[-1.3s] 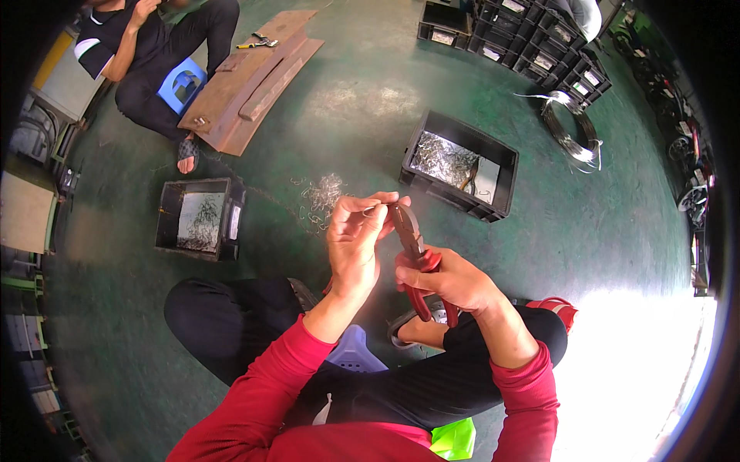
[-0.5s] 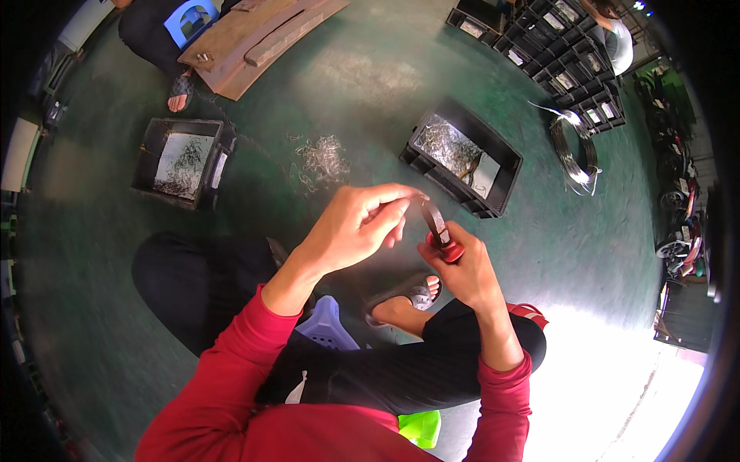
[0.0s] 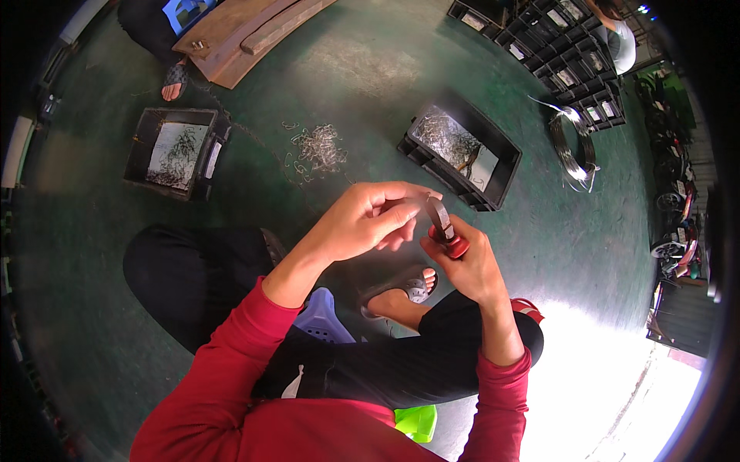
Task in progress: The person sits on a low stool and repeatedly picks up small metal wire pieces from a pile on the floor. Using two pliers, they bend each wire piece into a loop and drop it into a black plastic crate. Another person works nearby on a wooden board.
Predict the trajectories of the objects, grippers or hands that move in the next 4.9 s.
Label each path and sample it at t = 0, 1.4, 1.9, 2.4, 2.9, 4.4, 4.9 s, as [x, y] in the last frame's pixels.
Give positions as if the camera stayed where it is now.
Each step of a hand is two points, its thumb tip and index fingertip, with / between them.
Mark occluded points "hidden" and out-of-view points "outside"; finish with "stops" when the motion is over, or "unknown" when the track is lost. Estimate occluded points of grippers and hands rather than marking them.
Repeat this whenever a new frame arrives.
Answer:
red-handled cutting pliers: [449, 237] [448, 236] [428, 243] [413, 254] [426, 237] [436, 233] [439, 229]
small bent wire hook: [421, 198] [419, 202] [390, 160] [404, 182] [395, 182] [402, 194] [404, 188]
left hand: [413, 207]/[437, 200] [409, 211]/[427, 196] [385, 166]/[394, 161] [398, 182]/[407, 169] [382, 171]/[395, 170] [394, 196]/[409, 195] [396, 196]/[412, 188]
right hand: [426, 244]/[439, 242] [429, 232]/[442, 222] [406, 257]/[404, 252] [394, 264]/[379, 274] [410, 245]/[423, 241] [434, 237]/[449, 226] [435, 242]/[446, 219]

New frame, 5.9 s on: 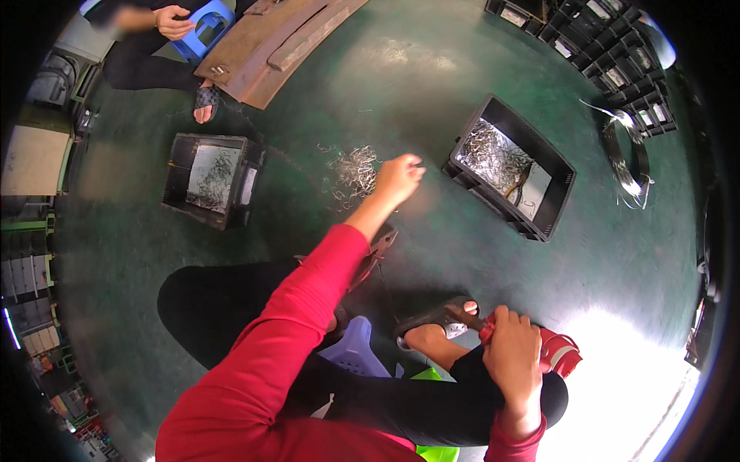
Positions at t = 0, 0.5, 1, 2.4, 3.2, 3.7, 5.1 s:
red-handled cutting pliers: [484, 327] [477, 322] [475, 321] [460, 317] [459, 318] [469, 315] [466, 303]
small bent wire hook: [417, 163] [370, 118] [381, 120] [431, 274] [431, 276] [440, 279] [402, 245]
left hand: [424, 170]/[418, 160] [367, 125]/[366, 117] [379, 122]/[376, 123] [421, 286]/[438, 276] [424, 284]/[442, 281] [422, 291]/[444, 282] [413, 250]/[429, 246]
right hand: [492, 336]/[498, 323] [479, 329]/[485, 312] [480, 328]/[484, 310] [440, 335]/[450, 321] [435, 338]/[443, 325] [446, 324]/[461, 316] [438, 320]/[448, 308]

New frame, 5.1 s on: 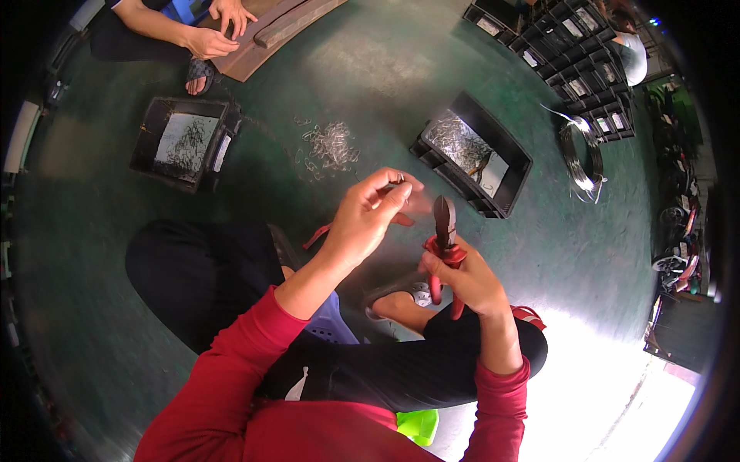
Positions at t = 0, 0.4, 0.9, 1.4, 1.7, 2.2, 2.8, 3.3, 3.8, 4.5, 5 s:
red-handled cutting pliers: [446, 249] [419, 265] [423, 264] [415, 264] [437, 248] [442, 247] [451, 248] [422, 258] [406, 256] [411, 258] [441, 246]
small bent wire hook: [397, 184] [404, 188] [402, 189] [395, 189] [400, 191] [406, 191] [402, 186] [384, 170] [390, 183] [393, 189] [445, 181]
left hand: [407, 186]/[419, 186] [403, 188]/[417, 175] [399, 191]/[415, 174] [397, 193]/[412, 176] [398, 182]/[413, 164] [400, 195]/[404, 195] [394, 185]/[402, 192] [388, 178]/[396, 172] [395, 188]/[404, 179] [396, 191]/[405, 183] [332, 250]/[332, 220]
right hand: [423, 265]/[428, 258] [402, 277]/[394, 269] [403, 273]/[397, 267] [396, 273]/[390, 266] [415, 258]/[424, 255] [423, 255]/[439, 244] [434, 257]/[447, 247] [406, 262]/[399, 257] [387, 259]/[376, 265] [392, 258]/[385, 271] [430, 232]/[422, 246]

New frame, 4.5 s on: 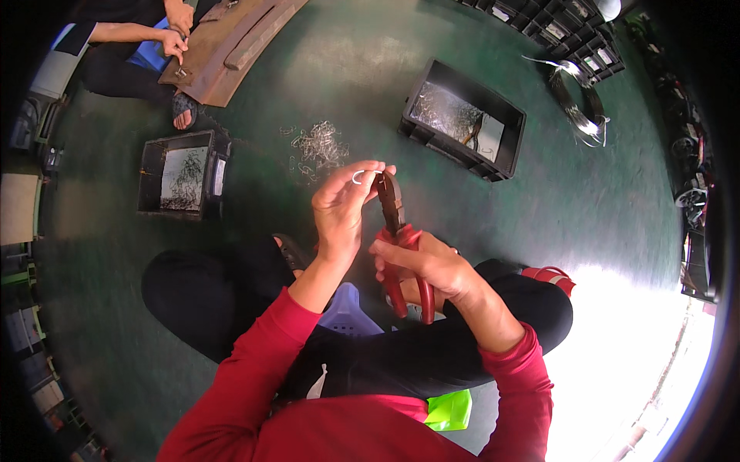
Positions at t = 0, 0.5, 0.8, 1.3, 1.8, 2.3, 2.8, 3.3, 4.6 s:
red-handled cutting pliers: [400, 237] [436, 219] [432, 213] [446, 202] [446, 201] [445, 201] [452, 202] [455, 200] [424, 228]
pliers with red and black handles: [347, 218] [347, 218] [346, 221] [397, 184] [422, 188] [433, 190] [437, 195] [432, 189] [344, 223]
small bent wire hook: [365, 172] [424, 153] [422, 149] [435, 140] [436, 136] [439, 136] [440, 136] [441, 136] hidden
left hand: [369, 174]/[376, 164] [345, 246]/[338, 217] [345, 244]/[337, 221] [387, 209]/[384, 182] [382, 213]/[386, 173] [388, 216]/[394, 176] [389, 224]/[397, 193] [394, 227]/[401, 198] [340, 251]/[335, 219]
right hand: [379, 240]/[378, 255] [420, 207]/[417, 223] [417, 199]/[412, 217] [425, 194]/[427, 205] [425, 188]/[426, 203] [425, 189]/[425, 207] [433, 191]/[450, 203] [439, 190]/[459, 198] [414, 217]/[418, 218]

